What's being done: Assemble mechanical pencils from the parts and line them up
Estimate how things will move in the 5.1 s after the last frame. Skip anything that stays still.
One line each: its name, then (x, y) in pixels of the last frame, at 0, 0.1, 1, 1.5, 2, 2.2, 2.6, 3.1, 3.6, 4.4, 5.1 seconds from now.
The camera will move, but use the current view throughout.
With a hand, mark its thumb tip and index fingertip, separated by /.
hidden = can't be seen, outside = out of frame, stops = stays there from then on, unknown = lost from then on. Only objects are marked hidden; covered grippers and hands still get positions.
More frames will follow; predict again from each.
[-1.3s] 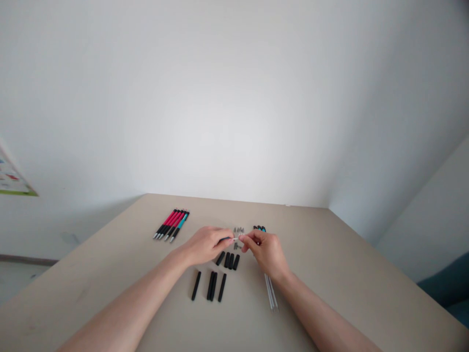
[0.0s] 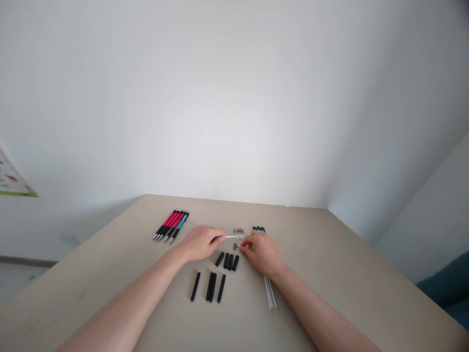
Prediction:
small metal spring: (240, 247) (240, 246) (241, 241) (235, 244) (234, 239) (234, 238) (234, 239) (233, 236) (233, 236) hidden hidden
long black tube: (221, 288) (221, 288) (221, 288) (221, 288) (221, 288) (221, 288) (221, 290) (243, 231) (249, 233) (242, 234) (233, 239)
right hand: (244, 246)/(243, 249) (245, 245)/(244, 249) (248, 242)/(246, 245) (241, 243)/(239, 245) (244, 253)/(238, 254) (244, 263)/(236, 263) (229, 283)/(220, 282) (249, 237)/(242, 231) (252, 232)/(251, 229) (245, 234)/(247, 233) (237, 238)/(239, 244)

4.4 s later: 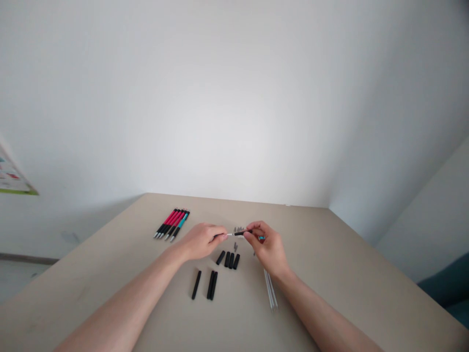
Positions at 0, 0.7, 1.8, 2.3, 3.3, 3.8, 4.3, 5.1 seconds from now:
long black tube: (243, 233) (233, 238) stops
right hand: (246, 232)/(247, 232) (238, 236)/(240, 243) (241, 238)/(243, 252) (241, 237)/(246, 253) stops

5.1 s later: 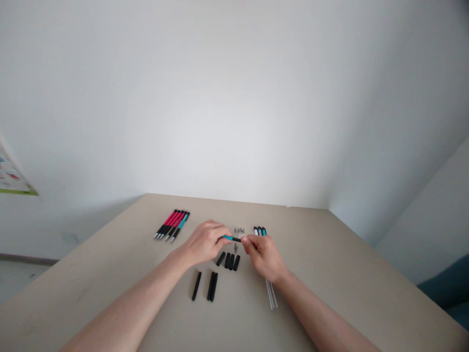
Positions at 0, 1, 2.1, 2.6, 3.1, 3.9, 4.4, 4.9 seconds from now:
turquoise pencil barrel: (228, 238) (219, 233) (222, 237) (226, 238) (229, 237) (220, 228) stops
long black tube: (237, 240) (230, 234) (233, 238) hidden hidden hidden hidden hidden
black rubber grip: (237, 263) (240, 266) (245, 239) (237, 239) (238, 238) (227, 227) stops
left hand: (230, 239)/(230, 242) (218, 233)/(219, 237) (223, 239)/(224, 242) (225, 239)/(228, 243) (229, 238)/(231, 241) (221, 228)/(220, 235) (220, 228)/(218, 238) (222, 230)/(221, 239)
right hand: (242, 238)/(248, 256) (245, 267)/(241, 264) (244, 242)/(241, 242) (242, 241)/(237, 239) (244, 238)/(239, 241) (258, 231)/(253, 232) (252, 240)/(245, 236) (246, 237)/(239, 233)

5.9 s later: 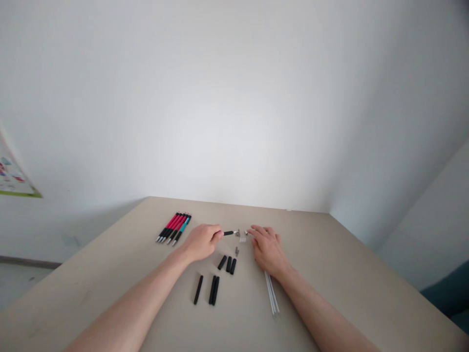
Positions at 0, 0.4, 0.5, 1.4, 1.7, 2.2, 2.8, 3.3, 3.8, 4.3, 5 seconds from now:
turquoise pencil barrel: (222, 234) (221, 232) (221, 231) (222, 235) (224, 240) (225, 244) (226, 237) (224, 239) (229, 239) stops
black rubber grip: (229, 233) (228, 231) (227, 230) (230, 234) (235, 242) (236, 246) (235, 238) (234, 241) (237, 240) stops
silver cone tip: (248, 232) (254, 230) (254, 227) (250, 234) (245, 241) (242, 247) (243, 240) (240, 242) hidden hidden hidden
left hand: (222, 233)/(220, 241) (220, 231)/(219, 240) (220, 230)/(219, 238) (224, 233)/(223, 242) (229, 240)/(228, 246) (229, 243)/(229, 249) (229, 238)/(230, 242) (230, 242)/(230, 241) (231, 239)/(230, 246) (229, 240)/(226, 246) (226, 238)/(223, 248)
right hand: (256, 240)/(247, 231) (260, 237)/(252, 230) (259, 233)/(252, 226) (254, 239)/(248, 235) (246, 243)/(243, 228) (243, 247)/(235, 232) (244, 241)/(238, 236) (242, 240)/(244, 254) (245, 238)/(247, 252) (247, 238)/(250, 252) (251, 237)/(251, 249)

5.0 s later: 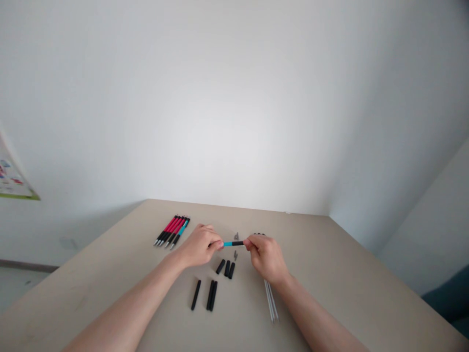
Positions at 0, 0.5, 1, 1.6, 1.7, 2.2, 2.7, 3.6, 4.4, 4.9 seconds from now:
turquoise pencil barrel: (228, 243) (228, 241) (228, 232) (222, 235) (224, 237) (232, 245) (233, 248) (192, 223) stops
black rubber grip: (237, 243) (239, 242) (241, 235) (228, 251) (227, 255) (231, 274) (230, 276) hidden hidden hidden
silver cone tip: hidden hidden hidden hidden (229, 271) (230, 288) (228, 290) hidden hidden hidden
left hand: (223, 242)/(221, 252) (223, 243)/(222, 246) (221, 230)/(220, 230) (223, 225)/(219, 211) (226, 228)/(223, 214) (235, 239)/(233, 224) (236, 243)/(236, 226) (192, 225)/(190, 225) (189, 228)/(186, 229) (187, 225)/(183, 219)
right hand: (249, 241)/(249, 253) (250, 240)/(251, 254) (250, 236)/(249, 252) (230, 257)/(232, 265) (228, 260)/(230, 266) (228, 256)/(239, 272) (230, 256)/(242, 270) (231, 251)/(237, 268) stops

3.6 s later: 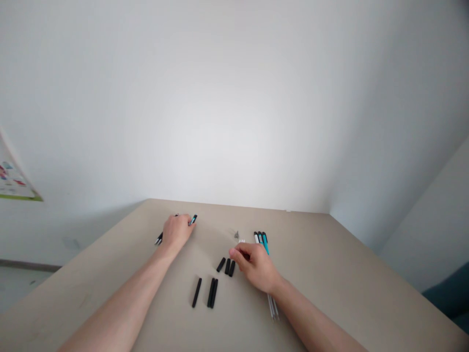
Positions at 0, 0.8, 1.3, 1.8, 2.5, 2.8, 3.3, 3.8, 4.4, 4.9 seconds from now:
turquoise pencil barrel: (192, 222) (192, 223) (191, 223) (184, 232) stops
turquoise pencil barrel: (266, 242) (266, 242) (266, 242) (266, 242) (265, 241) (265, 232) (230, 244) (223, 233) (226, 240) (228, 240)
left hand: (193, 223)/(191, 224) (190, 227)/(187, 227) (188, 224)/(183, 218) (187, 227)/(185, 217) (186, 226)/(184, 217) (198, 224)/(194, 210) (231, 248)/(223, 248) (220, 234)/(221, 238) (224, 241)/(230, 242) (226, 244)/(237, 240)
right hand: (231, 249)/(237, 266) (231, 251)/(237, 267) (231, 251)/(235, 267) (238, 245)/(240, 260) (269, 241)/(271, 245) (266, 234)/(267, 239) (237, 245)/(237, 245) (247, 244)/(244, 240) (239, 240)/(238, 242) (238, 240)/(236, 243)

